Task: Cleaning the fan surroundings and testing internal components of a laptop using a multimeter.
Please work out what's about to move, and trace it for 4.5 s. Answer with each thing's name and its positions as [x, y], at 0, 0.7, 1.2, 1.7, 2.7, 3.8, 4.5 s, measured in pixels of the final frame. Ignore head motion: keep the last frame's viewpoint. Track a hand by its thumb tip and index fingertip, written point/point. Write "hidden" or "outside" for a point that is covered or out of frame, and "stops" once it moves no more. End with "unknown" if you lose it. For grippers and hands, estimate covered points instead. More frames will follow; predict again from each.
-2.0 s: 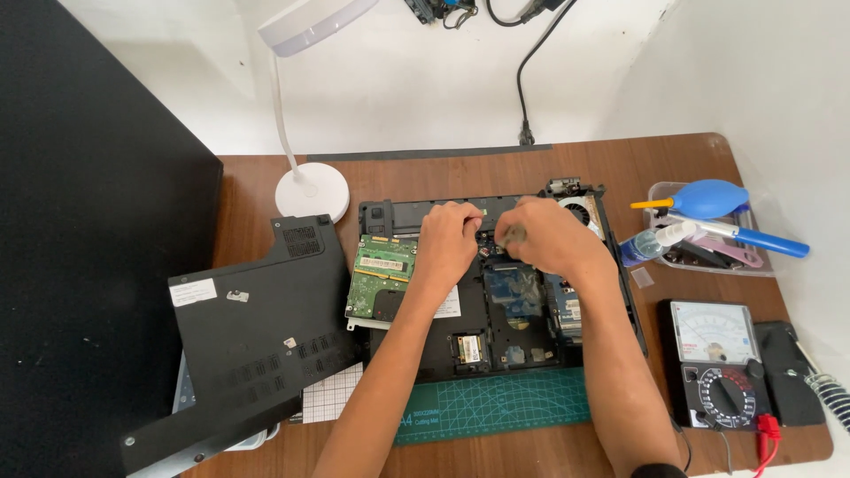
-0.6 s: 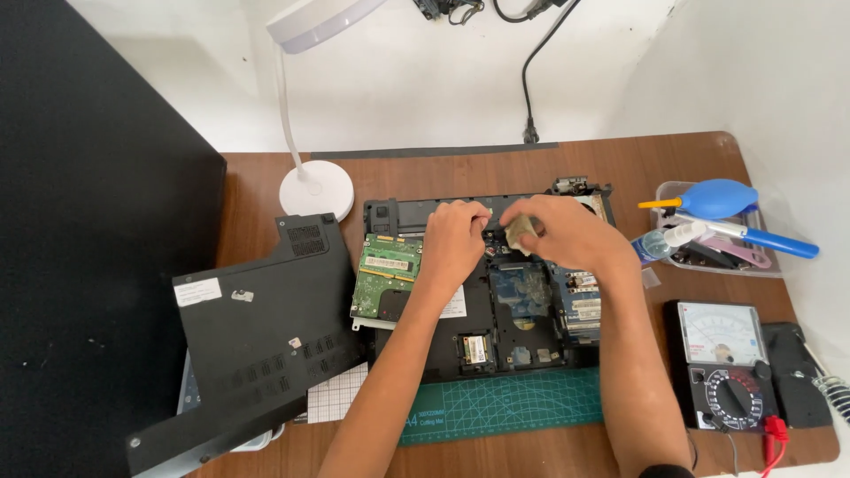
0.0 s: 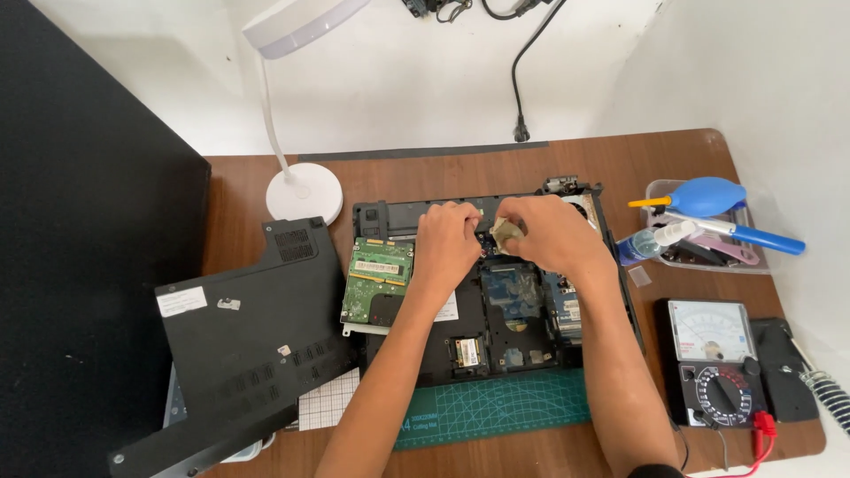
right hand: [508, 242]/[497, 223] [513, 243]/[501, 227] [510, 252]/[507, 233] [519, 253]/[515, 232] [497, 243]/[504, 232] stops

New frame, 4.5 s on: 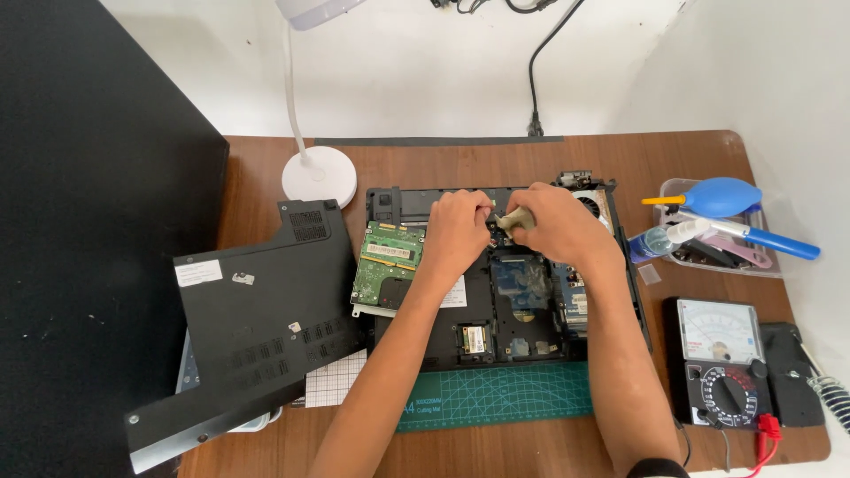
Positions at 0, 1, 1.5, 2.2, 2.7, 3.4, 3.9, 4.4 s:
crumpled beige cleaning cloth: [517, 219] [516, 217] [516, 219] [520, 228] [520, 235] [525, 224] [525, 229] [522, 239]
right hand: [513, 233]/[512, 219] [514, 233]/[511, 218] [514, 231]/[509, 221] [515, 234]/[510, 228] [507, 245]/[510, 236] stops

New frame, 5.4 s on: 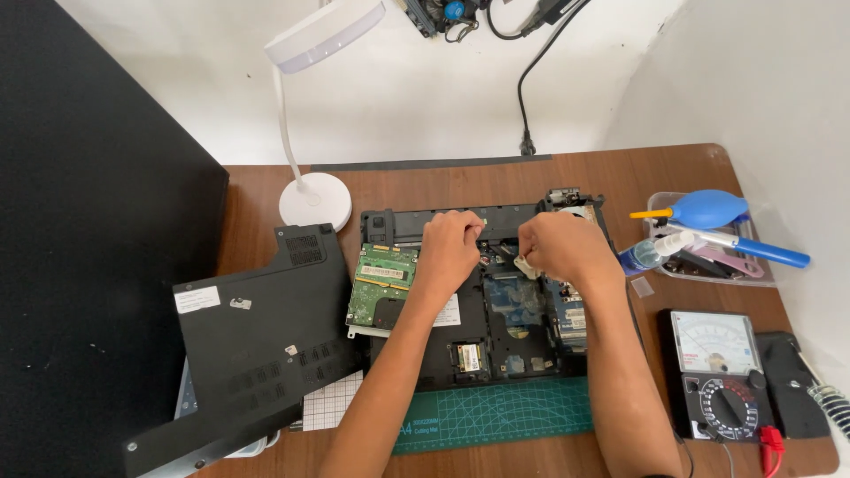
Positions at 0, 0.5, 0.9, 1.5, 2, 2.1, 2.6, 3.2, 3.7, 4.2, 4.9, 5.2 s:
crumpled beige cleaning cloth: [527, 267] [534, 254] [543, 267] [554, 278] [559, 272] [558, 278] [552, 273] [526, 253] [522, 250] [510, 244] [523, 250] [525, 248]
left hand: [473, 226]/[483, 231] [473, 226]/[482, 231] [472, 227]/[481, 232] [472, 227]/[482, 230] [475, 227]/[483, 229] [479, 230]/[486, 227] [479, 236]/[498, 237] stops
right hand: [534, 252]/[529, 262] [534, 252]/[531, 246] [548, 278]/[543, 270] [562, 279]/[557, 271] [566, 272]/[561, 261] [560, 283]/[553, 272] [547, 269]/[549, 265] [534, 274]/[527, 259] [532, 249]/[542, 262] [517, 241]/[531, 257] [529, 262]/[523, 245] [533, 249]/[524, 239]

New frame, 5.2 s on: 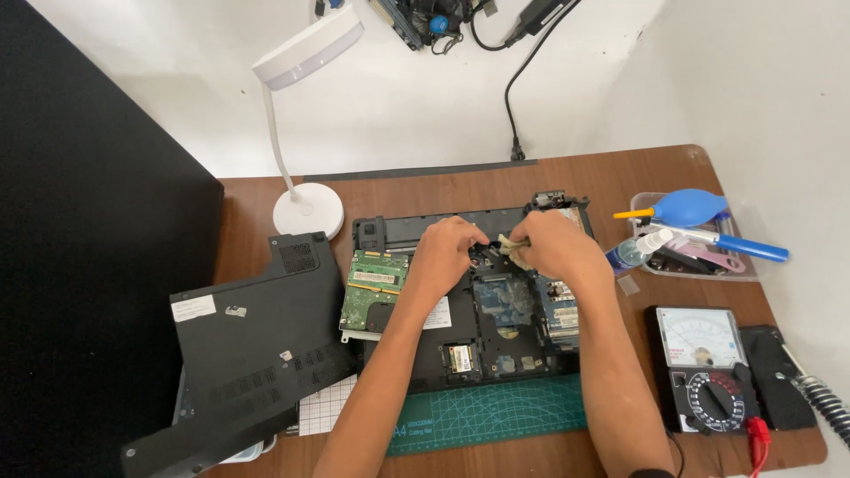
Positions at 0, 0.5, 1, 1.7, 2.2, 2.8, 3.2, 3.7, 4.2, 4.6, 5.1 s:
crumpled beige cleaning cloth: [514, 251] [516, 256] [507, 258] [505, 241] [506, 228] [534, 228] [598, 189] [722, 189] [702, 222] [683, 227] [670, 223]
left hand: [465, 237]/[486, 241] [464, 236]/[486, 242] [472, 234]/[491, 239] [499, 224]/[501, 211] [501, 222]/[492, 208] [518, 228]/[507, 204] [568, 186]/[562, 168] [698, 191]/[704, 172] [680, 220]/[689, 205] [654, 217]/[664, 214] [659, 211]/[665, 205]
right hand: [522, 251]/[513, 242] [531, 258]/[520, 252] [522, 246]/[500, 239] [505, 227]/[495, 219] [508, 217]/[496, 210] [533, 222]/[518, 202] [601, 202]/[568, 174] [710, 194]/[699, 179] [695, 227]/[683, 215] [678, 232]/[678, 221] [667, 230]/[661, 225]

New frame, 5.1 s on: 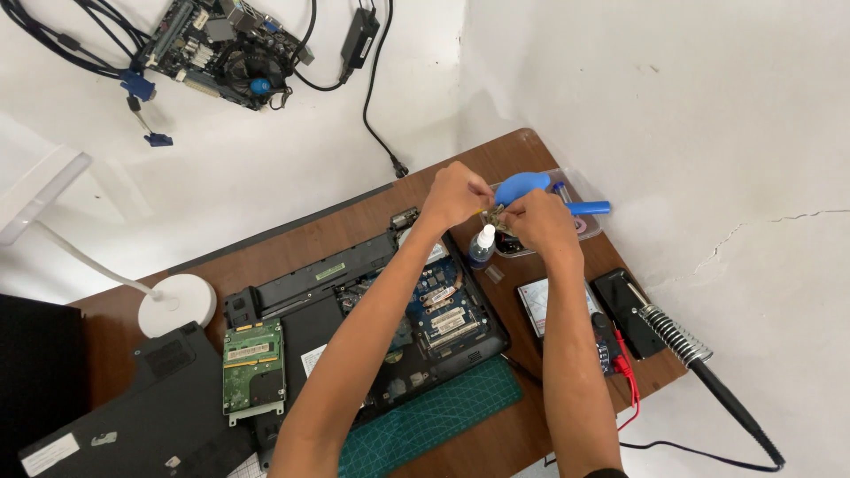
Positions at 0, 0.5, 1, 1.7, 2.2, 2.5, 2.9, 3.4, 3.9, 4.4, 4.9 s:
left hand: [496, 203]/[498, 196] [479, 190]/[486, 184] [424, 250]/[424, 243] [366, 283]/[366, 277] [404, 263]/[410, 256] [395, 276]/[400, 262] [418, 281]/[424, 267] [441, 287]/[454, 273] [488, 297]/[507, 273] [504, 298]/[538, 273] [513, 314]/[542, 303]
right hand: [505, 218]/[502, 214] [510, 215]/[506, 207] [451, 214]/[443, 206] [376, 286]/[376, 266] [386, 291]/[389, 273] [397, 280]/[403, 263] [421, 276]/[425, 258] [452, 278]/[450, 265] [506, 278]/[514, 260] [523, 289]/[554, 259] [529, 300]/[565, 270]

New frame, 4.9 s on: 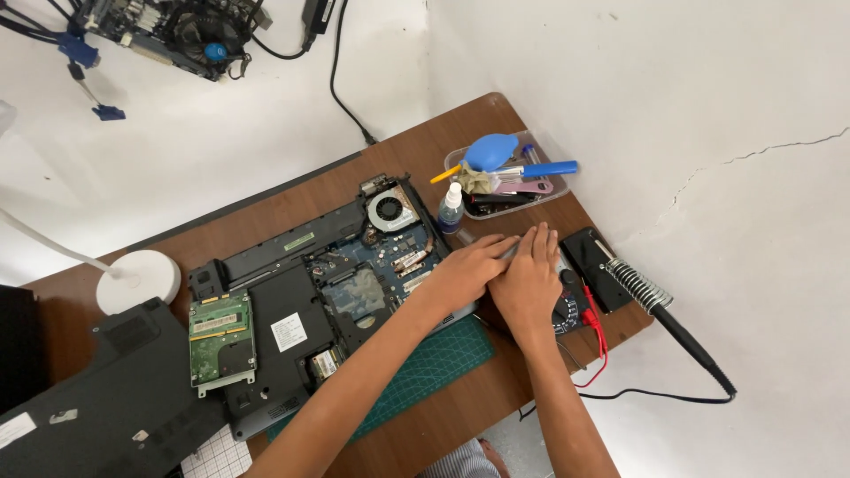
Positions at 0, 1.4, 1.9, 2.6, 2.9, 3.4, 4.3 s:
black analog multimeter: [541, 288] [514, 270] stops
left hand: [485, 275]/[513, 263] [459, 253]/[474, 249] [472, 267]/[492, 239] [490, 301]/[491, 243] [489, 281]/[495, 245] [531, 325]/[495, 250] [523, 335]/[495, 249]
right hand: [501, 261]/[535, 230] [482, 249]/[508, 224] [493, 253]/[505, 226] [493, 256]/[504, 228] [497, 255]/[508, 230] [510, 252]/[510, 227] [511, 256]/[509, 228]

